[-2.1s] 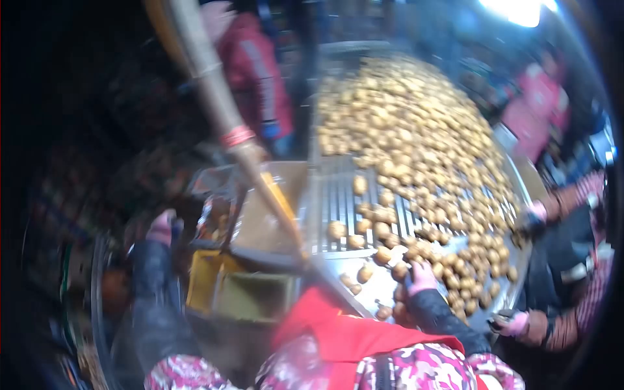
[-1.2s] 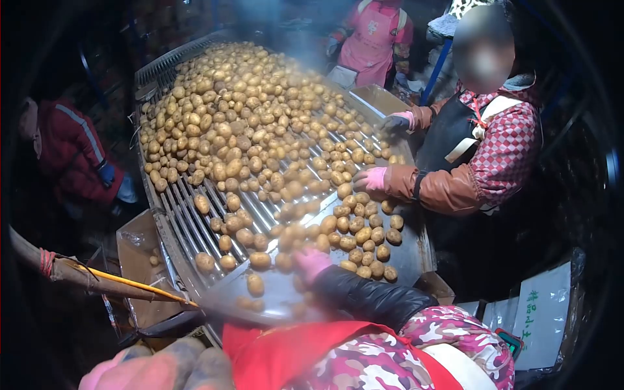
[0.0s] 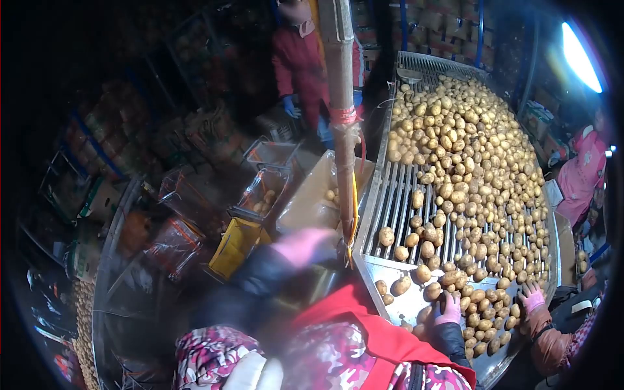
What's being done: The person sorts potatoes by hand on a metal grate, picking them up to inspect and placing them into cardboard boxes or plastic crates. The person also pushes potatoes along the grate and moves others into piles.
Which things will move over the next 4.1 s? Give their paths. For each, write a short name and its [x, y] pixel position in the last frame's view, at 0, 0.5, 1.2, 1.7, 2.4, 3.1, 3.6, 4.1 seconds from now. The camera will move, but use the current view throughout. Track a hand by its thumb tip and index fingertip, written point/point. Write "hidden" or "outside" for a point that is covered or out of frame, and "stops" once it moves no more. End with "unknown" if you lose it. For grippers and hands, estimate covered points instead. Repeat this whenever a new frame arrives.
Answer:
left hand: [327, 246]/[332, 232] [397, 275]/[410, 267] [397, 263]/[405, 255] [400, 264]/[408, 253] [403, 268]/[408, 266] [399, 274]/[401, 276] [404, 280]/[412, 272] [400, 280]/[410, 276]
right hand: [437, 305]/[445, 291] [440, 311]/[449, 299] [443, 302]/[449, 296] [445, 299]/[451, 292] [441, 254]/[445, 247] [471, 223]/[470, 221] [432, 228]/[429, 212] [475, 221]/[476, 220]

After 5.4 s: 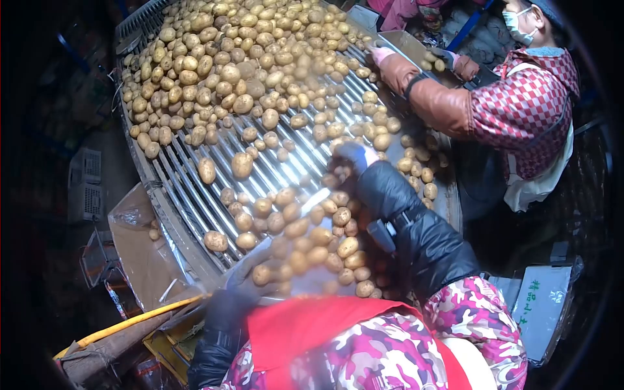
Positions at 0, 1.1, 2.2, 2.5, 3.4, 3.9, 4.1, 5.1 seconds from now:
handful of potatoes: hidden [276, 280] [228, 328] [250, 317] hidden hidden hidden hidden
left hand: [253, 259]/[269, 251] [264, 270]/[285, 265] [224, 322]/[235, 314] [231, 305]/[253, 303] [361, 305]/[362, 282] [237, 262]/[224, 245] [240, 265]/[228, 248] [309, 259]/[317, 238]
right hand: [338, 165]/[330, 156] [304, 266]/[286, 253] [124, 254]/[119, 237] [245, 265]/[242, 253] [363, 297]/[351, 295] [438, 277]/[447, 268] [420, 271]/[433, 263] [407, 279]/[418, 265]

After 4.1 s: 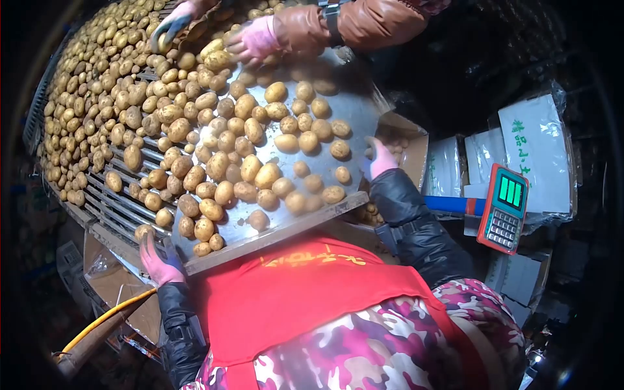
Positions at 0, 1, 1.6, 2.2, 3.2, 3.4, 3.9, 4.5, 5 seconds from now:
oval yellow potato: [340, 149] [340, 149] [329, 162] [245, 180] hidden hidden hidden hidden hidden
left hand: [166, 242]/[148, 233] [212, 200]/[205, 175] [162, 239]/[142, 229] [159, 247]/[141, 240] [214, 223]/[208, 201] [168, 183]/[159, 169] [182, 147]/[171, 132] [152, 152]/[144, 152] [145, 111]/[125, 102]
right hand: [356, 155]/[369, 140] [338, 168]/[343, 147] [316, 170]/[318, 138] [249, 200]/[233, 195] [268, 174]/[258, 152] [262, 170]/[254, 145] [234, 144]/[235, 132] [274, 134]/[272, 136] [266, 131]/[266, 133]

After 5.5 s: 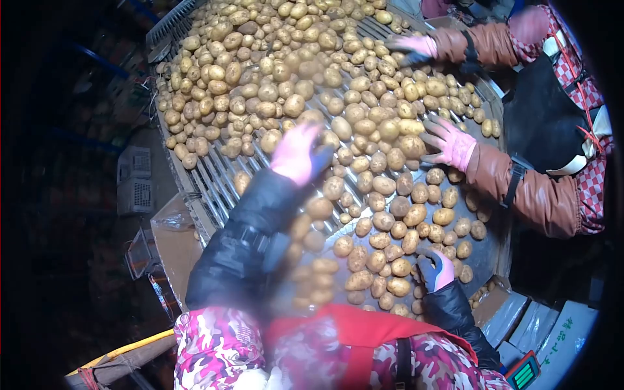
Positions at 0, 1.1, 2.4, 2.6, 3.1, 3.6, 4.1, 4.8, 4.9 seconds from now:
left hand: [332, 150]/[322, 128] [247, 137]/[231, 118] [208, 116]/[194, 112] [203, 145]/[191, 142] [207, 134]/[203, 126] [325, 136]/[321, 110] [377, 166]/[386, 151] [387, 279]/[393, 244] [383, 288]/[401, 261]
right hand: [420, 259]/[417, 254] [419, 252]/[416, 251] [419, 252]/[418, 251] [419, 249]/[418, 251] [418, 246]/[418, 251] [417, 251]/[418, 247] [416, 249]/[414, 246] [411, 268]/[406, 256] [416, 280]/[411, 265]

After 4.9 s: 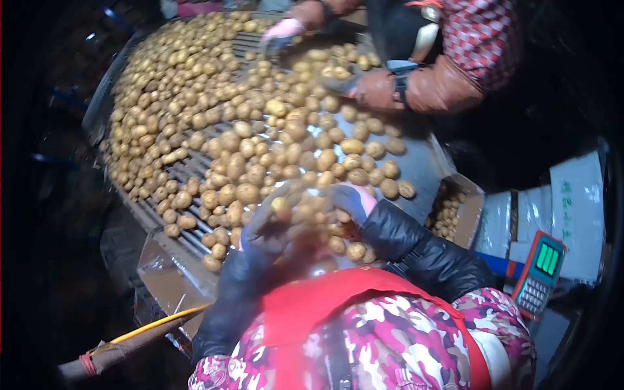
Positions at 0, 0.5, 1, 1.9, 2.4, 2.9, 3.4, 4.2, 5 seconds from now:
small yellow potato: [280, 206] [315, 243] [304, 261] [139, 346] hidden hidden hidden hidden hidden
handful of small potatoes: [310, 208] [392, 239] hidden hidden hidden hidden hidden hidden hidden
left hand: [271, 207]/[288, 186] [303, 236]/[323, 226] [310, 273]/[315, 243] [174, 343]/[176, 341] [266, 281]/[260, 265] [238, 240]/[223, 224] [199, 207]/[194, 202] [235, 232]/[222, 223] [304, 268]/[290, 234]
right hand: [333, 205]/[325, 196] [397, 230]/[385, 217] [445, 208]/[456, 196] [323, 227]/[313, 208] [323, 235]/[315, 212] [327, 227]/[318, 206] [331, 226]/[322, 204] [315, 228]/[301, 205] [287, 265]/[282, 247]

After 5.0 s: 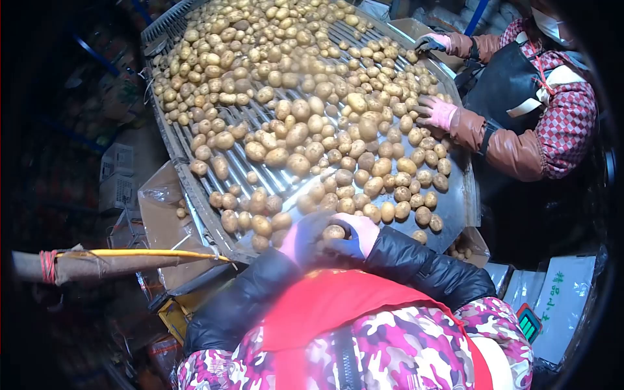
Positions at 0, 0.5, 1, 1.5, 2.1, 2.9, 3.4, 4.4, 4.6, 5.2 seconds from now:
left hand: [344, 254]/[341, 216] [317, 167]/[320, 145] [273, 157]/[266, 139] [261, 197]/[252, 182] [265, 196]/[260, 180] [263, 195]/[258, 179] [261, 194]/[257, 181] [306, 146]/[292, 121] [291, 136]/[275, 120] [280, 155]/[289, 152]
right hand: [327, 244]/[323, 226] [384, 142]/[382, 134] [333, 189]/[318, 175] [346, 121]/[343, 103] [306, 90]/[308, 86] [344, 89]/[346, 82] [352, 112]/[361, 104] [416, 234]/[409, 221] [442, 267]/[436, 257] [445, 251]/[443, 245]

